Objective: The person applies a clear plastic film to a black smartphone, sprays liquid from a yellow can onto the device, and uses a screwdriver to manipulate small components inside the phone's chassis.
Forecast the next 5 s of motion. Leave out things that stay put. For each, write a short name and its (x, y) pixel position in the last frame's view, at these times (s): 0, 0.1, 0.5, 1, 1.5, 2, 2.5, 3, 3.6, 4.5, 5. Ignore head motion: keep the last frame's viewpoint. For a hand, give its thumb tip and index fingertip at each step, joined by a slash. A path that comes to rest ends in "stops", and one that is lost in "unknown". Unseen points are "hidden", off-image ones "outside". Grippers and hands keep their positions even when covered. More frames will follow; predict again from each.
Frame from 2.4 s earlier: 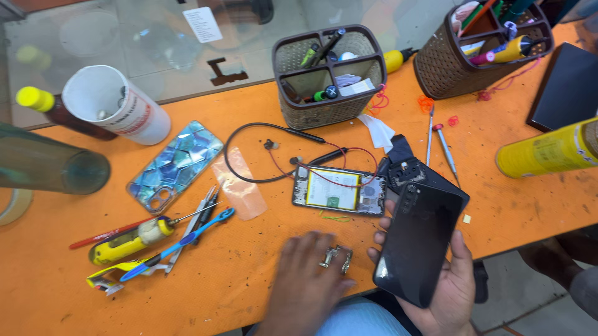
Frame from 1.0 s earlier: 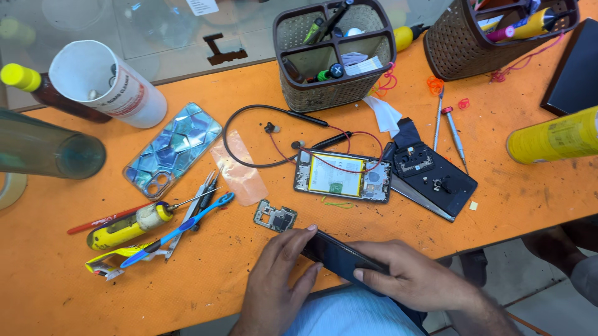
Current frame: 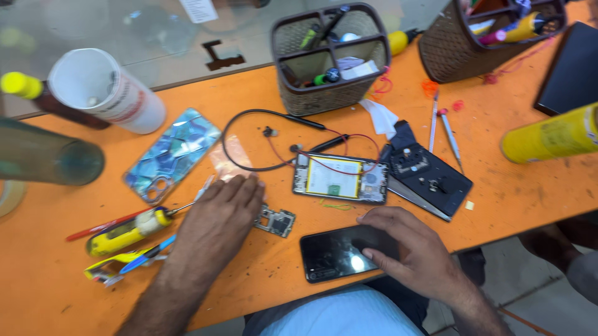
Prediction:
clear plastic film: (231, 161) (231, 161) (231, 161) (231, 161) (231, 161) (225, 166) (240, 178) (334, 240) (338, 191) (331, 186) (342, 191)
small circuit board cover: (275, 221) (275, 221) (275, 221) (275, 221) (264, 217) (267, 218) (270, 218) (252, 200) stops
blue toothbrush: (149, 254) (149, 254) (149, 254) (149, 254) (183, 225) (210, 203) (194, 233) stops
left hand: (243, 211)/(256, 183) (247, 209)/(255, 186) (242, 217)/(261, 184) (242, 210)/(253, 186) (233, 188)/(216, 173) (213, 213)/(203, 185) (268, 237)/(257, 205) (316, 285)/(296, 217) (324, 217)/(323, 214) (321, 214)/(315, 210) (331, 212)/(326, 211)
right hand: (367, 255)/(365, 222) (384, 249)/(385, 218) (418, 250)/(419, 223) (320, 253)/(326, 222) (277, 241)/(281, 208) (237, 208)/(243, 189) (262, 183)/(253, 171) (377, 237)/(370, 225) (388, 280)/(398, 218) (375, 263)/(378, 208) (372, 268)/(380, 212)

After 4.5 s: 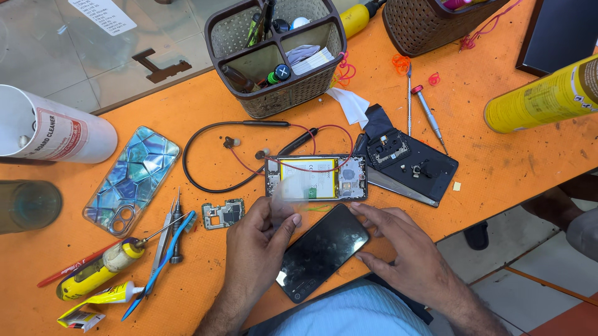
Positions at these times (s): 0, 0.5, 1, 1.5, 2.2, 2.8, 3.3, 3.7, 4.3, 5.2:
clear plastic film: (294, 191) (307, 196) (312, 203) (331, 197) (340, 185) (319, 185) (318, 181) (335, 187) (339, 197) (336, 188)
yellow spray can: (548, 98) (548, 98) (548, 98) (548, 98) outside (362, 245) (530, 220) (591, 145) (575, 148) (575, 148)
left hand: (294, 218)/(288, 214) (304, 215)/(299, 213) (310, 219)/(303, 211) (320, 206)/(314, 202) (316, 208)/(313, 193) (308, 207)/(315, 195) (305, 208)/(310, 194) (317, 208)/(313, 201) (321, 217)/(317, 209) (325, 203)/(318, 200)
right hand: (357, 260)/(353, 203) (355, 265)/(355, 207) (355, 262)/(356, 216) (354, 262)/(354, 217) outside (344, 264)/(344, 217) (493, 214)/(556, 173) outside (371, 215)/(380, 174) (345, 271)/(356, 213)

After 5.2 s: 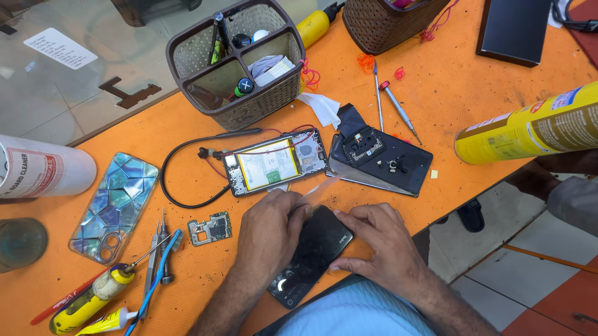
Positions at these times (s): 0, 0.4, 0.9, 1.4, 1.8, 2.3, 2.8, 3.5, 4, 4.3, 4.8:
black smartphone: (310, 257) (311, 257) (309, 257) (308, 259) (307, 258) (306, 262) (309, 260) (325, 266) (314, 256) (318, 252) (317, 249)
clear plastic film: (315, 192) (320, 192) (323, 201) (329, 206) (333, 202) (330, 206) (327, 203) (270, 220) (259, 218) (270, 226) (274, 227)
left hand: (307, 208)/(300, 205) (310, 211)/(306, 209) (312, 208)/(304, 207) (311, 210)/(310, 204) (311, 209)/(310, 200) (311, 211)/(310, 205) (318, 209)/(315, 203) (298, 272)/(300, 264) (272, 243)/(267, 231) (276, 241)/(273, 248) (273, 236)/(271, 240)
right hand: (335, 272)/(339, 213) (338, 269)/(339, 213) (342, 265)/(338, 214) (342, 264)/(339, 215) (342, 265)/(338, 214) (341, 266)/(336, 216) (344, 265)/(337, 215) (321, 271)/(345, 201) (306, 286)/(308, 216) (309, 280)/(326, 207) (310, 279)/(325, 208)

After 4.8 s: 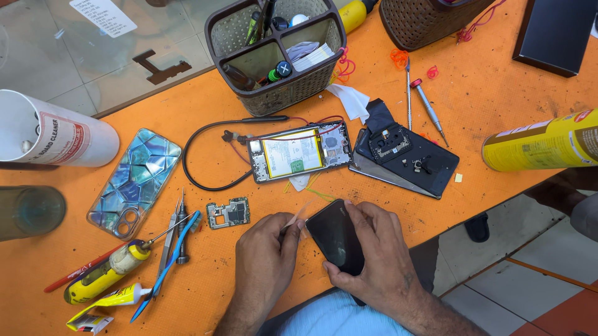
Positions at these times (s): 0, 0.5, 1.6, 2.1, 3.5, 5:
black smartphone: (338, 241) (338, 240) (337, 238) (337, 238) (354, 245) (354, 245)
clear plastic film: (297, 215) (299, 212) (312, 220) (320, 214) (298, 196) (296, 195)
yellow spray can: (547, 144) (547, 144) (547, 144) (547, 144) outside outside
left hand: (296, 224)/(293, 228) (303, 229)/(297, 233) (297, 232)/(295, 225) (300, 227)/(297, 225) (294, 216)/(291, 202) (287, 220)/(286, 201)
right hand: (329, 269)/(351, 201) (333, 268)/(346, 201) (333, 267)/(346, 203) (334, 266)/(346, 203) outside outside

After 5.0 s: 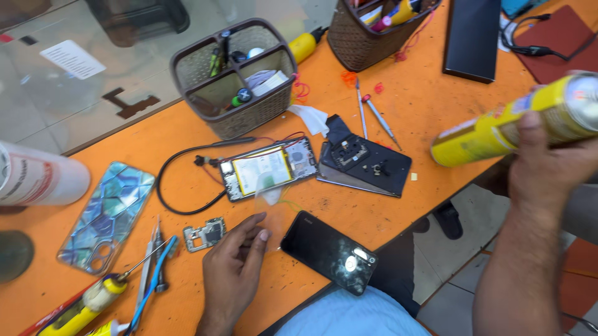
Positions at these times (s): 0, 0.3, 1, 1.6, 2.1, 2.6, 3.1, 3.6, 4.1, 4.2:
black smartphone: (329, 253) (329, 253) (312, 249) stops
clear plastic film: (269, 210) (270, 211) (280, 219) (292, 225) (297, 214) (302, 208) (308, 200) (310, 210) (315, 201) (312, 208)
yellow spray can: (516, 123) (508, 120) (487, 128) stops
left hand: (263, 235)/(260, 217) (268, 236)/(265, 226) (278, 243)/(271, 241) (280, 247)/(275, 244) (288, 228)/(283, 229) (289, 227)/(284, 228) (293, 215)/(288, 216) (297, 217)/(292, 216) stops
right hand: (522, 123)/(567, 98) (495, 123)/(556, 96) (310, 273)/(317, 212) (309, 270)/(317, 213) (308, 273)/(317, 216) stops

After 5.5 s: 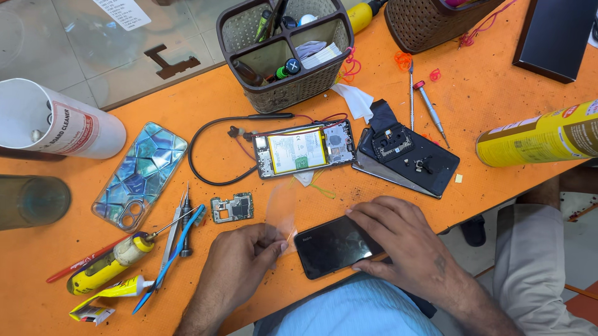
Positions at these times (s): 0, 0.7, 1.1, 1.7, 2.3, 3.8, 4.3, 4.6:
clear plastic film: (282, 211) (294, 218) (341, 203) (317, 207) (316, 198) (320, 191) (320, 195) (312, 202)
left hand: (281, 247)/(278, 244) (295, 235)/(281, 243) (316, 223)/(312, 223) (313, 245)/(304, 243) (312, 229)/(307, 231) (315, 228)/(311, 234) (317, 227)/(310, 234) (317, 233)/(310, 236)
right hand: (359, 270)/(350, 211) (358, 272)/(349, 214) (369, 268)/(374, 199) (374, 240)/(378, 194) (334, 298)/(346, 244) (335, 292)/(357, 258) stops

